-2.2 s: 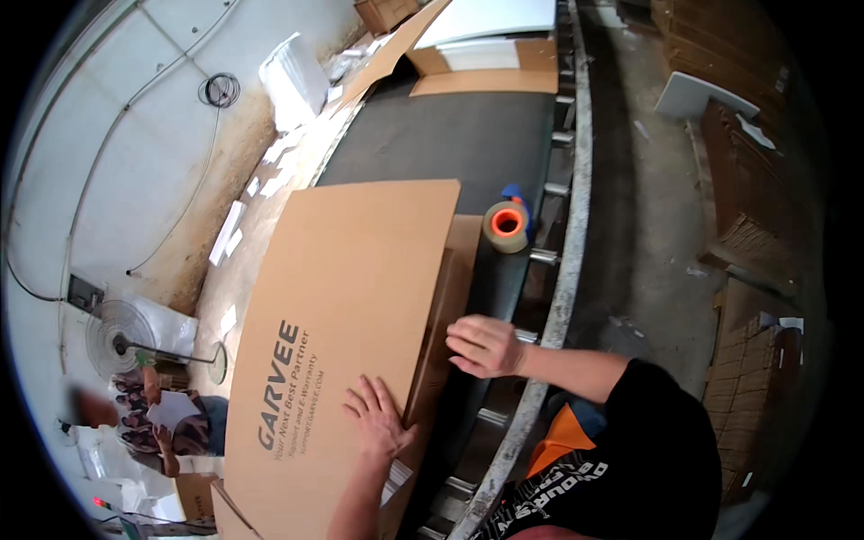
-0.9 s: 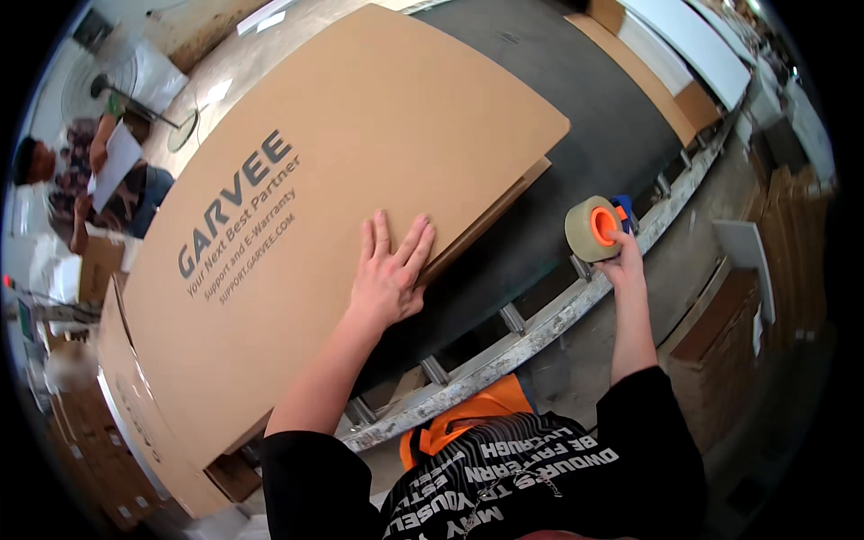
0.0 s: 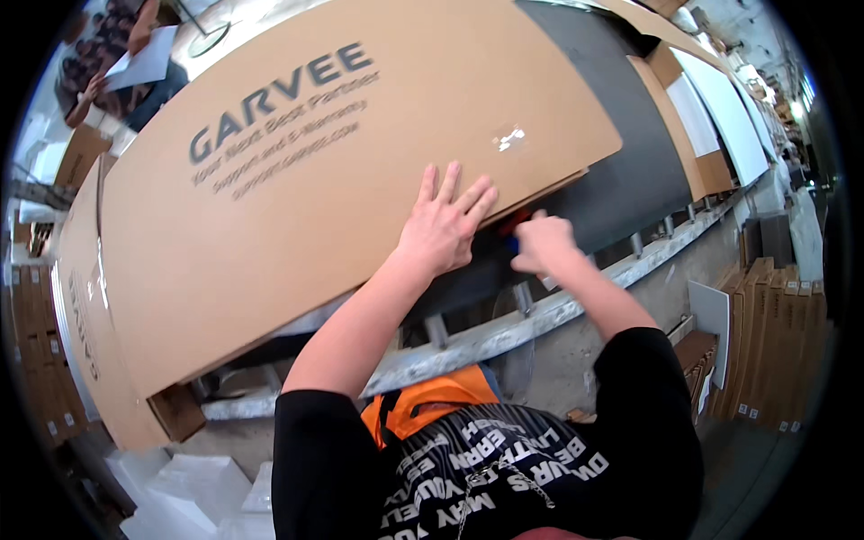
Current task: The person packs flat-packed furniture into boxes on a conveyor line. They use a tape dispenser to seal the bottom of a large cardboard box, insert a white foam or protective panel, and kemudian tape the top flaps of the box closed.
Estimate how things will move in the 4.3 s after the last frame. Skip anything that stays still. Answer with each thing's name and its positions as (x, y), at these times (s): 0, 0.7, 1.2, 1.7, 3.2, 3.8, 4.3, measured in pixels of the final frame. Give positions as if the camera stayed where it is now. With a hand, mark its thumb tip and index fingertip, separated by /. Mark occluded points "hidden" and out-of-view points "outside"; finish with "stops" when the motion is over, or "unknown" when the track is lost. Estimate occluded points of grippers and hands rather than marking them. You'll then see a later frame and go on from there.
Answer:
large GARVEE cardboard box: (331, 169) (272, 206) (240, 237) (214, 248) (212, 263) (264, 215) (422, 129)
blue and orange tape dispenser: (516, 232) (389, 325) (411, 354) (168, 384) (262, 377) (337, 289) (630, 168)
left hand: (462, 240)/(490, 184) (315, 301)/(325, 261) (304, 316)/(296, 270) (254, 335)/(229, 308) (180, 361)/(181, 363) (231, 329)/(209, 312) (393, 275)/(363, 216)
right hand: (533, 255)/(533, 238) (436, 306)/(439, 279) (438, 348)/(443, 324) (220, 312)/(237, 303) (397, 335)/(327, 323) (330, 339)/(317, 318) (635, 197)/(619, 180)

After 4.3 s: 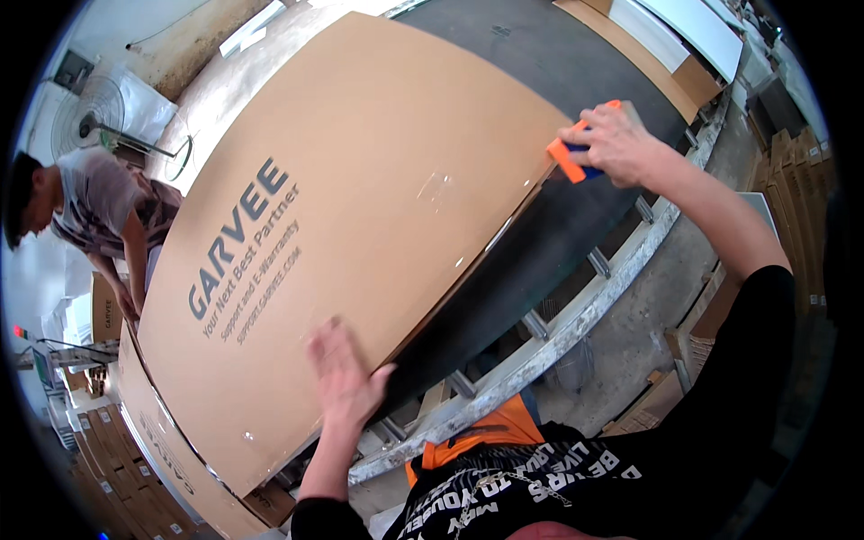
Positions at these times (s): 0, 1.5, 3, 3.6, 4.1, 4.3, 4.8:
large GARVEE cardboard box: (331, 243) (267, 288) (409, 401) (382, 328) (402, 380) (408, 436) (428, 437)
blue and orange tape dispenser: (583, 146) (325, 479) stops
left hand: (388, 366)/(336, 328) (348, 367)/(293, 344) (304, 400)/(273, 389) (321, 433)/(293, 429) (299, 446)/(278, 431) (359, 499)/(326, 490) (441, 459)/(429, 450)
right hand: (609, 170)/(581, 160) (517, 157)/(523, 155) (512, 493)/(515, 483) (534, 162)/(550, 153) (578, 302)/(588, 288) (553, 373)/(569, 363) (569, 373)/(591, 350)

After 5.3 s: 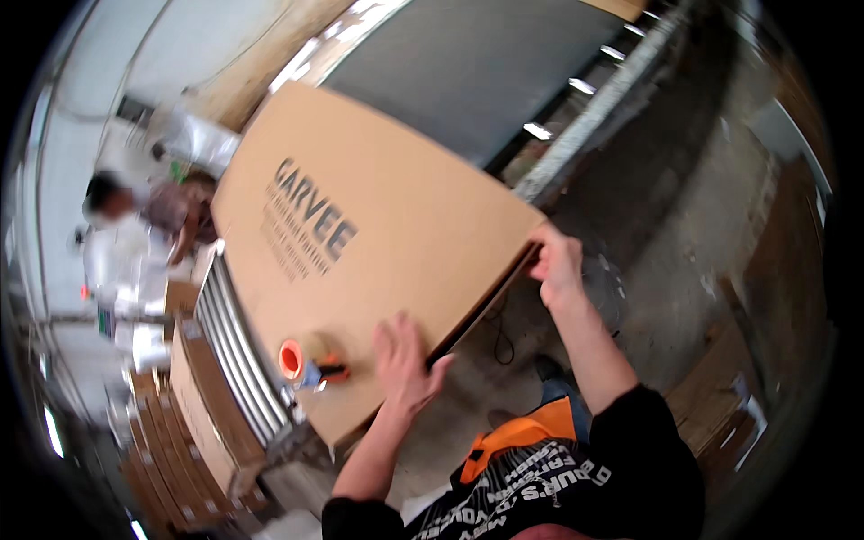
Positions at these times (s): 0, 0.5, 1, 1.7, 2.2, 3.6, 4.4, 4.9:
large GARVEE cardboard box: (358, 250) (343, 247) (348, 245) (341, 257) (341, 275) (350, 255) (371, 209) (377, 227)
blue and orange tape dispenser: (309, 362) (309, 362) (473, 170) (568, 303) (546, 368) (607, 196) (539, 160) (472, 389)
left hand: (451, 357)/(407, 319) (504, 290)/(482, 252) (519, 314)/(498, 256) (489, 313)/(467, 241) (457, 344)/(451, 285) (341, 382)/(297, 353) (353, 361)/(380, 342) (535, 311)/(548, 277)
right hand: (536, 232)/(542, 242) (294, 373)/(273, 374) (486, 174)/(493, 142) (578, 308)/(576, 284) (545, 369)/(548, 349) (628, 197)/(600, 171) (556, 152)/(554, 157) (486, 402)/(485, 352)

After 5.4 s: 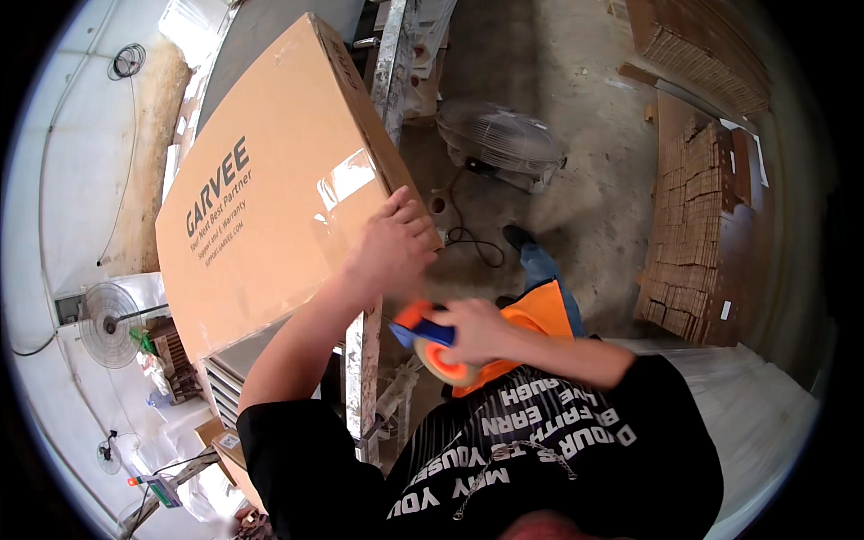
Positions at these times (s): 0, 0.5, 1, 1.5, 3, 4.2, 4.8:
large GARVEE cardboard box: (277, 196) (285, 185) (294, 187) (273, 166) (310, 125) (284, 177) (281, 236)
blue and orange tape dispenser: (435, 343) (489, 210) (392, 345) (532, 208) (461, 130) (467, 292) (442, 146)
left hand: (429, 260)/(424, 233) (427, 266)/(412, 185) (419, 258)/(426, 231) (377, 117)/(357, 90) (383, 105)/(349, 98) (349, 158)/(321, 158) (350, 446)/(358, 439)
right hand: (447, 354)/(433, 323) (508, 207)/(478, 175) (416, 351)/(396, 336) (543, 227)/(529, 200) (467, 118)/(426, 137) (508, 281)/(457, 282) (471, 147)/(438, 108)

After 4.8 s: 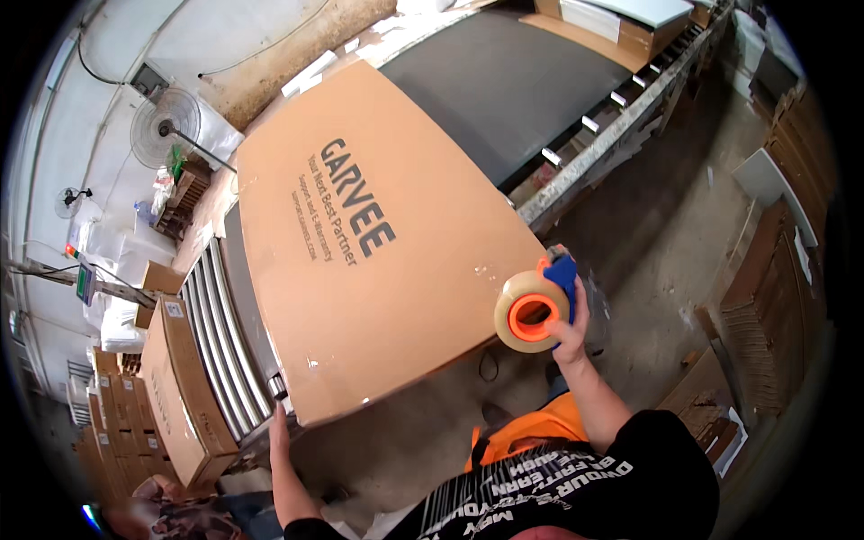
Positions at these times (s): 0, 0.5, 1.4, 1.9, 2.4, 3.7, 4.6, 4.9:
large GARVEE cardboard box: (371, 243) (396, 215) (402, 179) (398, 182) (391, 206) (375, 198) (362, 210) (363, 211)
blue and orange tape dispenser: (537, 306) (549, 125) (398, 198) (398, 198) (398, 198) (461, 182) (313, 235) (333, 278)
left hand: (271, 410)/(280, 409) (413, 343)/(434, 329) (255, 260)/(261, 256) (267, 299)/(264, 295) (329, 312)/(311, 326) (330, 319)/(316, 268) (346, 309)/(326, 280) (349, 308)/(329, 285)
right hand: (554, 325)/(558, 273) (556, 130)/(545, 118) (537, 264)/(543, 249) (572, 205)/(570, 185) (530, 110)/(524, 101) (479, 174)/(473, 164) (292, 234)/(302, 203) (307, 270)/(324, 253)

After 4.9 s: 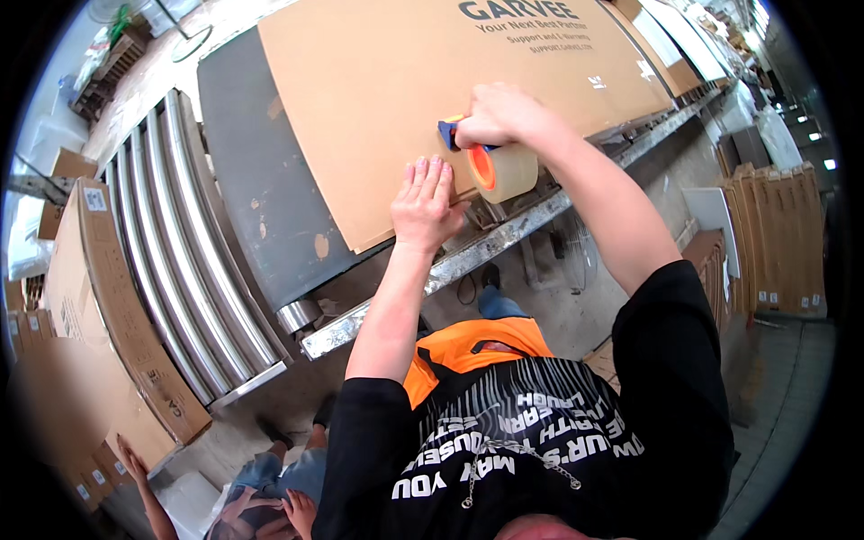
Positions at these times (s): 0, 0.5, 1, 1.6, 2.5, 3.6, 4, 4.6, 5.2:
large GARVEE cardboard box: (445, 88) (462, 87) (480, 80) (479, 87) (479, 87) (496, 82) (489, 86) (452, 68) (497, 62)
blue and orange tape dispenser: (490, 159) (502, 241) (563, 217) (587, 211) (589, 157) (616, 153) (667, 221) (491, 84) (491, 84)
left hand: (457, 202)/(448, 167) (479, 206)/(460, 147) (456, 137)/(445, 124) (525, 208)/(550, 203) (406, 209)/(375, 219) (588, 139)/(577, 98) (469, 205)/(445, 139) (264, 160)/(264, 185) (404, 246)/(408, 239)
right hand: (472, 139)/(485, 124) (474, 255)/(473, 236) (589, 233)/(576, 206) (612, 214)/(610, 197) (616, 174)/(592, 161) (621, 147)/(611, 128) (676, 213)/(654, 199) (562, 97)/(591, 86) (598, 73)/(617, 72)

